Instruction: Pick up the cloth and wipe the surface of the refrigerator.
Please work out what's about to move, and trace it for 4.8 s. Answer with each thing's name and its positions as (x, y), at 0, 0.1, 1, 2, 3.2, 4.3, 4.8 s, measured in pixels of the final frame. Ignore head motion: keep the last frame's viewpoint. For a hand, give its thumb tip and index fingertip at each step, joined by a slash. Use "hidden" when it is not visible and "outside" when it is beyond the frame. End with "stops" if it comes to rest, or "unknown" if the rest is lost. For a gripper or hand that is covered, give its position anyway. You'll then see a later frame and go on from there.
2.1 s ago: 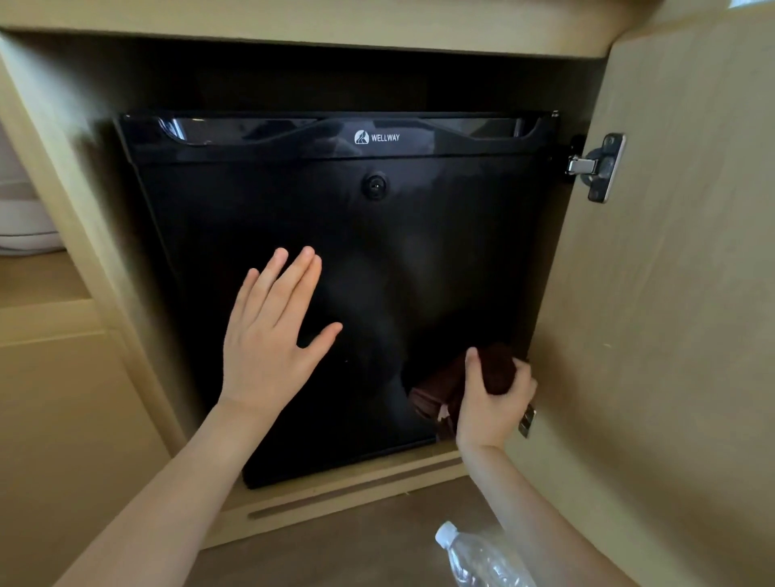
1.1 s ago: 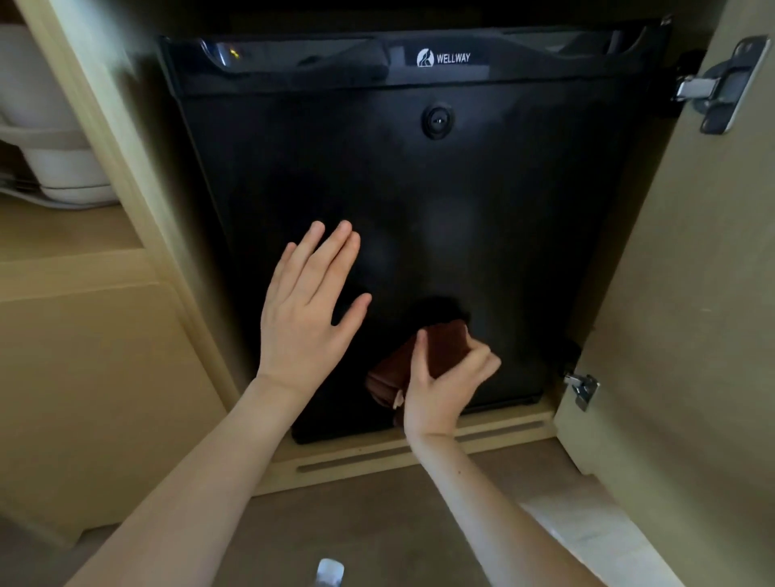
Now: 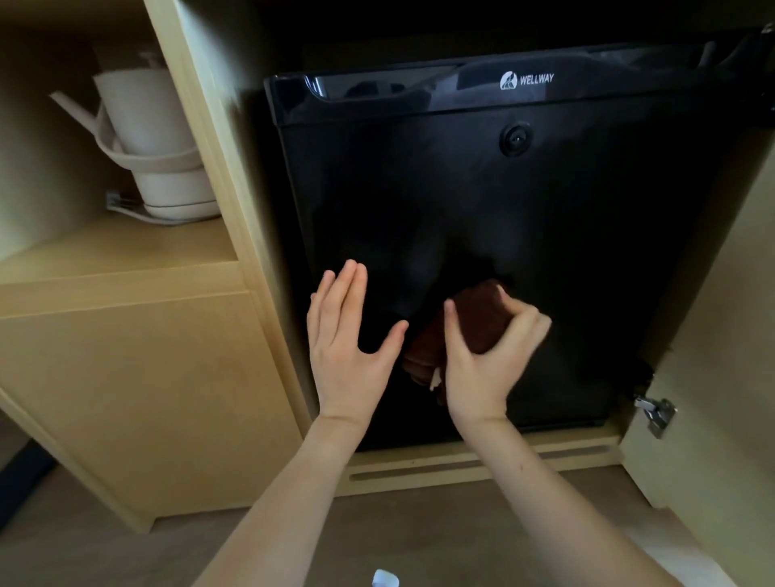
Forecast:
dark brown cloth: (460, 333) (459, 354) (467, 415) (524, 255) (527, 430) (371, 454) (416, 255)
left hand: (397, 316)/(352, 264) (396, 315)/(342, 269) (409, 315)/(347, 267) (457, 271)/(427, 206) (433, 316)/(412, 261) (386, 354)/(380, 304) (331, 283)/(307, 226)
right hand: (452, 307)/(493, 298) (449, 329)/(489, 323) (456, 382)/(493, 380) (511, 228)/(552, 214) (542, 402)/(569, 409) (362, 431)/(389, 421) (397, 241)/(444, 206)

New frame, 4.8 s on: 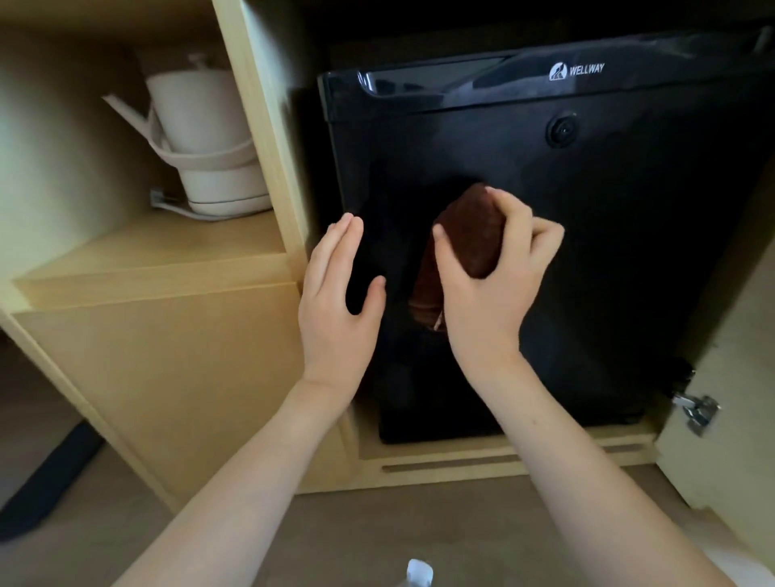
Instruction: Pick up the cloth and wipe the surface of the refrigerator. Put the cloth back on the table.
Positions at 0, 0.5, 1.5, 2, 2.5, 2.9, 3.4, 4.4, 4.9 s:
dark brown cloth: (460, 248) (446, 391) (435, 357) (407, 340) (434, 437) (484, 181) (480, 324) (524, 561) hidden
left hand: (373, 276)/(353, 220) (374, 286)/(345, 225) (369, 277)/(347, 226) (365, 272)/(344, 228) (386, 278)/(348, 227) (398, 267)/(341, 216) (397, 268)/(338, 220) (440, 536)/(447, 511) unknown
right hand: (442, 234)/(489, 200) (427, 375)/(459, 351) (413, 344)/(438, 312) (381, 343)/(406, 301) (405, 457)/(403, 416) (460, 169)/(512, 126) (458, 319)/(490, 285) (496, 530)/(531, 499) unknown

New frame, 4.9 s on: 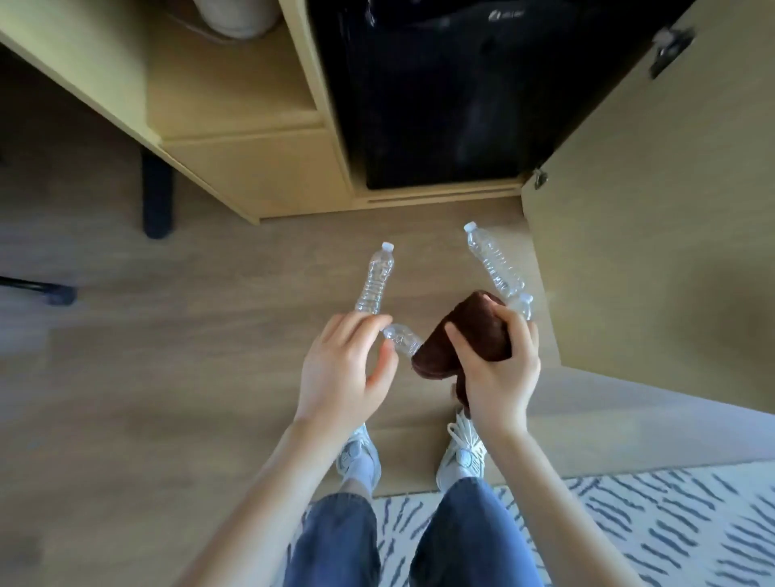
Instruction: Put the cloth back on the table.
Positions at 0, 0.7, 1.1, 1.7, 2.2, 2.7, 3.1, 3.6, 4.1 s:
dark brown cloth: (466, 339) hidden hidden hidden hidden hidden outside outside outside

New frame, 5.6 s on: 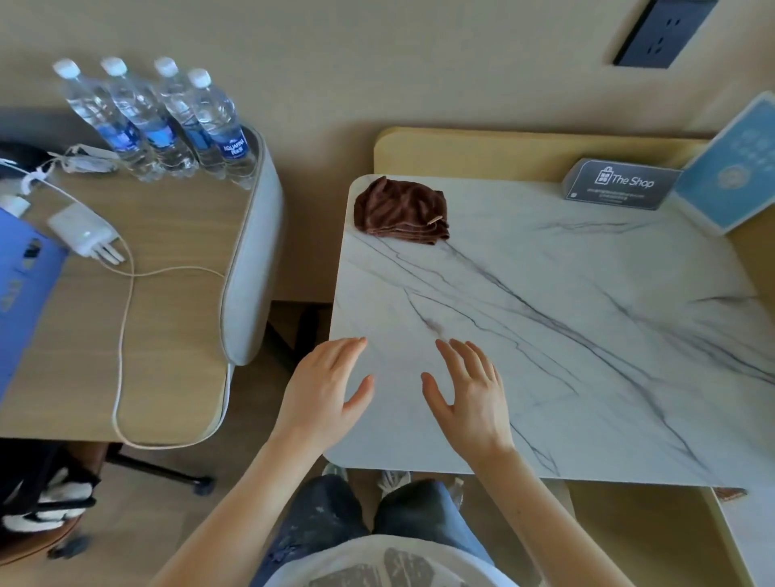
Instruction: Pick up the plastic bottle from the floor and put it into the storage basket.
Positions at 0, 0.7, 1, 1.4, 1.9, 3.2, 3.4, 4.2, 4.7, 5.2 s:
empty clear plastic bottle: (457, 493) (457, 493) (457, 493) (457, 493) (457, 493) (457, 493) (447, 493) (441, 491) (457, 519) outside
empty clear plastic bottle: (472, 577) (472, 577) (472, 577) (472, 577) (472, 577) (472, 577) (476, 582) (481, 567) outside outside
left hand: (372, 377)/(364, 343) outside/(314, 532) outside outside outside (444, 557)/(449, 542) (448, 546)/(451, 528) (452, 541)/(442, 524) outside/(465, 565) outside
right hand: (427, 373)/(442, 345) outside outside outside outside (468, 583)/(478, 569) outside/(485, 570) (473, 580)/(488, 574) outside outside

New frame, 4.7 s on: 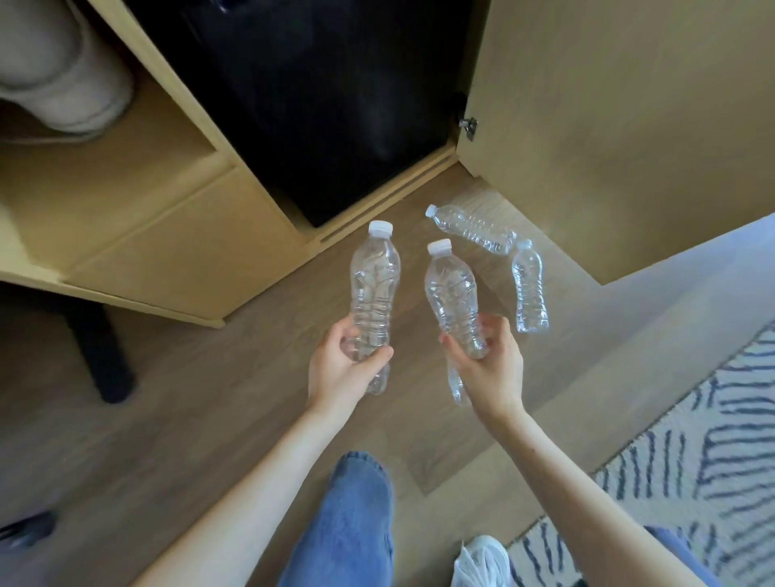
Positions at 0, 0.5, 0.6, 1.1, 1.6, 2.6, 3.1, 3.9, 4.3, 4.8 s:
empty clear plastic bottle: (373, 305) hidden hidden hidden hidden hidden hidden hidden hidden outside

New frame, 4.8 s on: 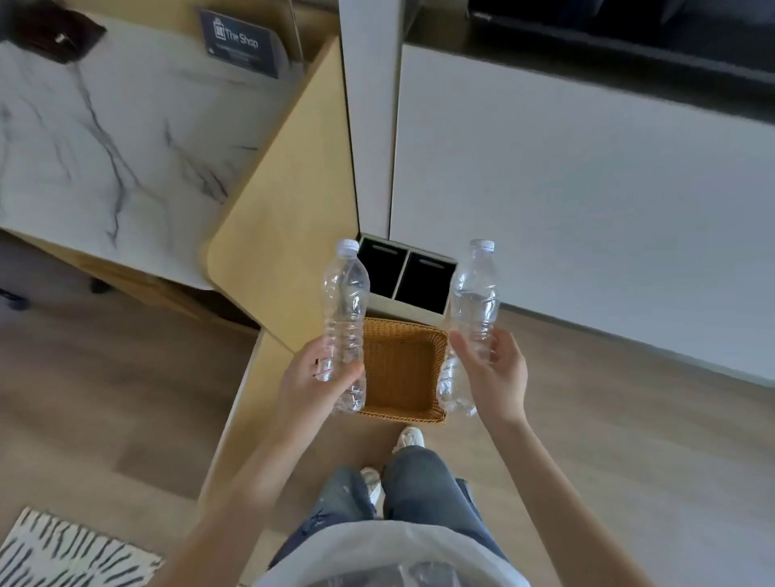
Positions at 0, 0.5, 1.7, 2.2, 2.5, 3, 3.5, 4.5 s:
empty clear plastic bottle: (345, 324) (350, 315) (355, 367) stops
empty clear plastic bottle: (470, 327) (422, 296) (373, 367) stops
left hand: (362, 362)/(337, 337) (363, 330)/(341, 317) (361, 378)/(352, 367) (361, 377)/(344, 366) (361, 375)/(347, 363) (368, 341)/(366, 334) (387, 261)/(382, 241) (115, 503)/(89, 473)
right hand: (453, 336)/(472, 334) (411, 308)/(425, 303) (368, 367)/(380, 366) (366, 367)/(381, 367) (366, 366)/(384, 364) (388, 332)/(395, 325) (430, 266)/(447, 244) (198, 392)/(199, 348)

